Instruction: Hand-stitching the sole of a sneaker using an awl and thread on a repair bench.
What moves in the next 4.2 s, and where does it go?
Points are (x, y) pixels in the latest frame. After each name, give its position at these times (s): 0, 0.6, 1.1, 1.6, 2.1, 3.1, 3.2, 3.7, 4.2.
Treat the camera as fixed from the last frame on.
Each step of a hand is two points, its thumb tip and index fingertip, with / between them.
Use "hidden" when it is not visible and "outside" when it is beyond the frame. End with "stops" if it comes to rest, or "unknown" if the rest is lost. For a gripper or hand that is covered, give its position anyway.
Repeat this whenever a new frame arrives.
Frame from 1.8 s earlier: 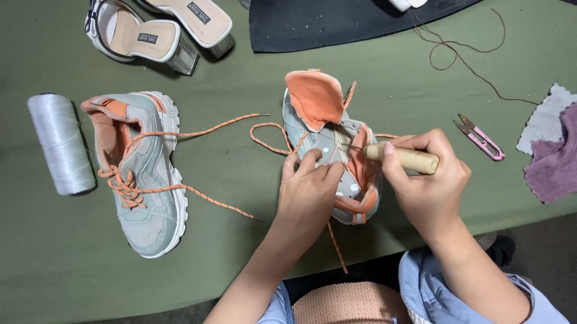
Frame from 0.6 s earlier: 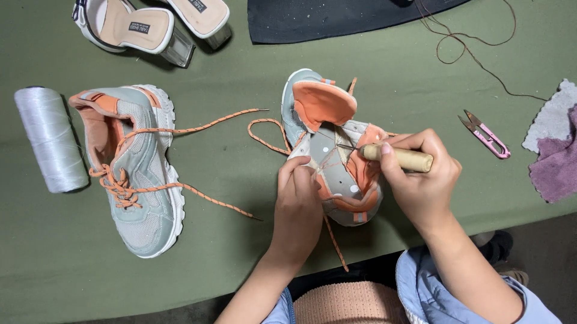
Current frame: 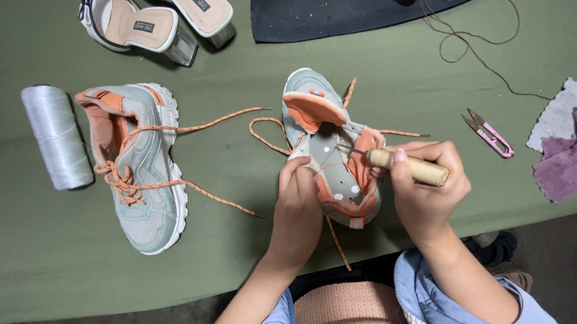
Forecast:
grey and orange sneaker, partly unlaced: (332, 151) (333, 150) (333, 149) (332, 148) (336, 155) (279, 178) (280, 179) (285, 175) (281, 175)
wooden-handled awl: (398, 164) (391, 168) (389, 161) (392, 151) (397, 189) (387, 148) (388, 150) (358, 145) (358, 145)
left hand: (307, 181)/(319, 195) (321, 179)/(326, 190) (319, 180)/(325, 190) (318, 182)/(325, 183) (305, 189)/(318, 188) (255, 218)/(255, 227) (258, 221)/(260, 230) (260, 208)/(266, 194) (264, 196)/(268, 185)
right hand: (401, 147)/(410, 161) (394, 154)/(404, 165) (388, 148)/(399, 161) (393, 135)/(403, 151) (391, 188)/(413, 189) (392, 159)/(382, 149) (397, 163)/(386, 154) (310, 193)/(319, 174) (318, 218)/(317, 212)

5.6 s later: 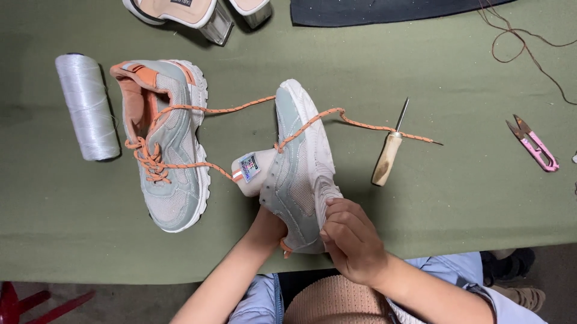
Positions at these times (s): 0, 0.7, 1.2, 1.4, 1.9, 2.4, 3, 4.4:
grey and orange sneaker, partly unlaced: (301, 171) (300, 169) (302, 168) (301, 167) (295, 170) (300, 176) (299, 182) (309, 151)
wooden-handled awl: (391, 146) (391, 146) (391, 146) (391, 146) (391, 146) (391, 146) (391, 146) (402, 168)
left hand: (269, 187)/(270, 183) (271, 191)/(271, 190) (273, 192)/(271, 192) (274, 193)/(272, 192) (286, 208)/(281, 209) (274, 215)/(276, 217) (290, 216)/(291, 202) (294, 171)/(292, 152)
right hand: (326, 234)/(327, 236) (325, 233)/(324, 235) (325, 229)/(323, 234) (324, 229)/(325, 233) (312, 219)/(317, 225) (319, 224)/(323, 234) (324, 258)/(320, 258) (415, 187)/(408, 166)

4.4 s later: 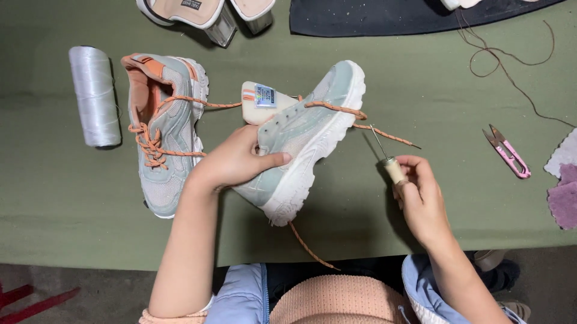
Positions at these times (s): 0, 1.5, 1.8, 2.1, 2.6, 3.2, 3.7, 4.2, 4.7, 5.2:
grey and orange sneaker, partly unlaced: (305, 140) (318, 142) (315, 142) (314, 142) (314, 143) (313, 142) (326, 144) (320, 142) (321, 143) (324, 140)
wooden-handled awl: (391, 166) (368, 186) (363, 185) (361, 183) (357, 187) (350, 188) (355, 191) (358, 187) (364, 184) (369, 186)
white stitching thread: hidden hidden hidden hidden hidden (221, 166) (239, 163) (239, 164) (239, 165) (249, 167)
left hand: (289, 157)/(289, 141) (304, 165)/(306, 135) (303, 163)/(302, 137) (302, 163)/(301, 132) (304, 166)/(305, 137) (307, 168)/(303, 143) (319, 172)/(318, 158) (313, 175)/(311, 144) (317, 176)/(317, 143) (337, 173)/(314, 159)
right hand: (403, 183)/(396, 163) (375, 199)/(363, 184) (368, 196)/(356, 181) (365, 194)/(355, 180) (362, 193)/(355, 181) (368, 198)/(347, 183) (356, 194)/(349, 187) (369, 189)/(347, 179) (387, 194)/(348, 177) (367, 186)/(355, 170)

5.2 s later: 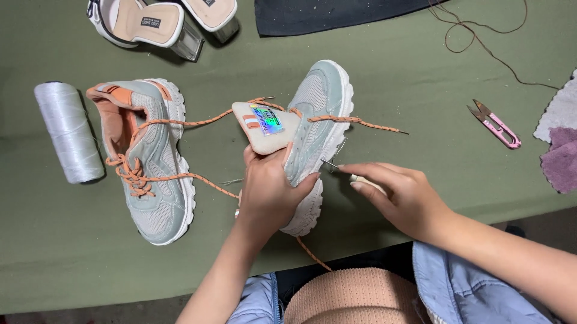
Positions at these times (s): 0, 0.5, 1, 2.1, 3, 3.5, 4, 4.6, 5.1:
grey and orange sneaker, partly unlaced: (307, 142) (310, 144) (315, 156) (314, 150) (313, 154) (313, 150) (308, 148) (303, 161) (302, 162)
wooden-handled awl: (359, 181) (362, 182) (369, 185) hidden hidden (371, 187) (360, 179) (359, 189) (361, 196)
white stitching thread: (234, 181) (238, 184) (256, 207) (256, 215) (246, 204) (248, 205) (256, 206) (318, 172) (318, 178)
left hand: (324, 174)/(300, 162) (330, 178)/(309, 158) (352, 196)/(337, 182) (326, 176)/(313, 160) (314, 174)/(319, 157) (339, 172)/(311, 188) (328, 187)/(320, 189) (338, 185)/(330, 190) (341, 187)/(325, 172)
right hand: (356, 182)/(342, 167) (360, 183)/(351, 171) (367, 185)/(361, 174) (354, 162)/(355, 171) (330, 184)/(316, 137) (353, 95)/(345, 84) (355, 184)/(364, 170) (355, 183)/(358, 185) (354, 182)/(342, 189)

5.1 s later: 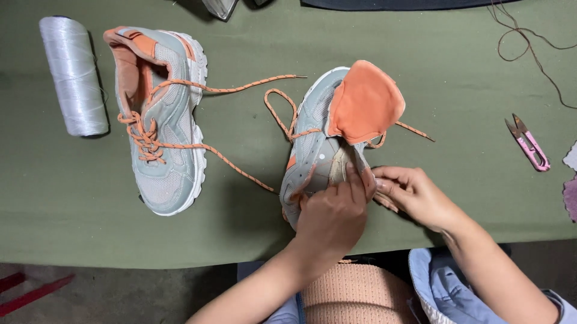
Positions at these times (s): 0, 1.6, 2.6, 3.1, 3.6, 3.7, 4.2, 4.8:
grey and orange sneaker, partly unlaced: (326, 151) (451, 151) (459, 164) (441, 161) (425, 151) (424, 151) (430, 163) (446, 167)
wooden-handled awl: (384, 197) (492, 256) hidden hidden hidden hidden (438, 232) hidden
white stitching thread: (341, 171) (443, 203) hidden hidden (390, 170) (394, 172) (416, 180) (412, 189)
left hand: (364, 185)/(350, 166) (438, 244)/(460, 213) (401, 194)/(408, 212) (430, 209)/(401, 207) (402, 202)/(397, 204) (400, 203)/(401, 203) (382, 199)/(399, 203) (387, 205)/(387, 207)
right hand: (376, 181)/(360, 186) (470, 164)/(437, 153) (448, 217)/(453, 224) (426, 223)/(447, 240) (427, 207)/(425, 209) (427, 204)/(425, 217) (433, 208)/(438, 225) (446, 215)/(468, 154)

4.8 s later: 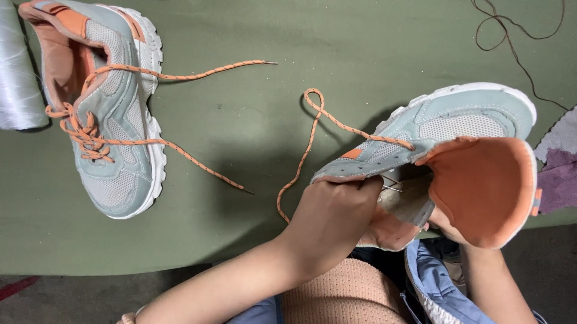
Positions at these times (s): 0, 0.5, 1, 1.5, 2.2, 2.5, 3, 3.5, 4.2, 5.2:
grey and orange sneaker, partly unlaced: (426, 162) (431, 170) (416, 147) (356, 156) (331, 131) (331, 137) (337, 137) (342, 151) (342, 148) (341, 127)
wooden-handled awl: hidden hidden (439, 208) (408, 212) (343, 210) (344, 216) (336, 198) (340, 205) (341, 187) (457, 173)
white stitching thread: (391, 184) (390, 190) hidden hidden (328, 142) (334, 149) (335, 157) (339, 197) (328, 206) (336, 197)
left hand: (365, 201)/(365, 204) (350, 208)/(366, 212) (383, 195)/(374, 191) (374, 208)/(362, 227) (332, 171)/(330, 158) (327, 167)/(324, 167) (327, 160)/(314, 168) (336, 166)/(315, 167) (316, 157)/(336, 150) (321, 178)/(313, 173)
right hand: (424, 211)/(447, 148) (529, 221)/(491, 159) (425, 206)/(429, 204) (396, 209)/(396, 204) (335, 172)/(336, 178) (333, 177)/(331, 183) (335, 178)/(330, 168) (334, 177)/(330, 173) (335, 186)/(341, 185) (408, 179)/(418, 169)

